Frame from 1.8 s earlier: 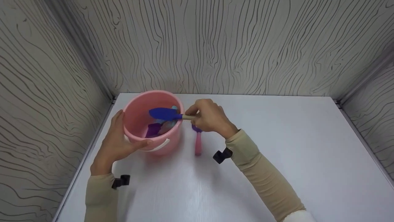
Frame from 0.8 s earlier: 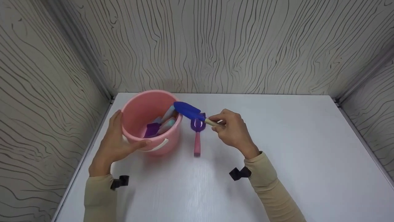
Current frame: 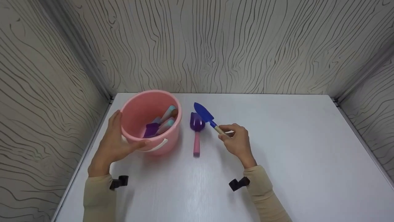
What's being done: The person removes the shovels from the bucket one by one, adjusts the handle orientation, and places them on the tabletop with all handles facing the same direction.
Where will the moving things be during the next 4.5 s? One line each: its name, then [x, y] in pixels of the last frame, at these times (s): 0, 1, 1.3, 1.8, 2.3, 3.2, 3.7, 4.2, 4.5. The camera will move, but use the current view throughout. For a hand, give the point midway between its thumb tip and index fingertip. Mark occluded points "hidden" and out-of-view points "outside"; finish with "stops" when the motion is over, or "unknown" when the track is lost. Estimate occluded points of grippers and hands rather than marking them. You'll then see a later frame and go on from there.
dark blue shovel with wooden handle: [213, 124] [220, 133] [220, 135] [217, 135] [215, 134] [215, 134] [213, 130] stops
right hand: [224, 137] [229, 145] [228, 147] [225, 148] [219, 148] [220, 140] [209, 121] [186, 107] [174, 108]

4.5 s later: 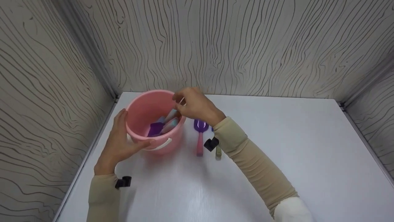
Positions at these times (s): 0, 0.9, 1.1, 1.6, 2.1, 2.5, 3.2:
light blue plastic shovel: [169, 126] hidden hidden hidden hidden hidden [160, 118]
right hand: [179, 108] [166, 130] [165, 128] [164, 128] [164, 131] [169, 132] [168, 121]

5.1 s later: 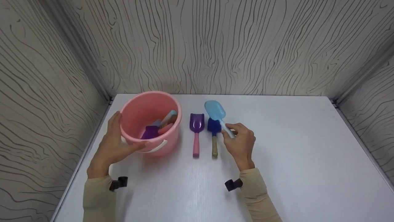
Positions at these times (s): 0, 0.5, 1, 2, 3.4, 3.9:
light blue plastic shovel: [222, 123] [233, 128] [235, 130] [233, 130] [230, 141] [230, 141]
right hand: [229, 133] [238, 140] [240, 142] [237, 141] [230, 127] unknown

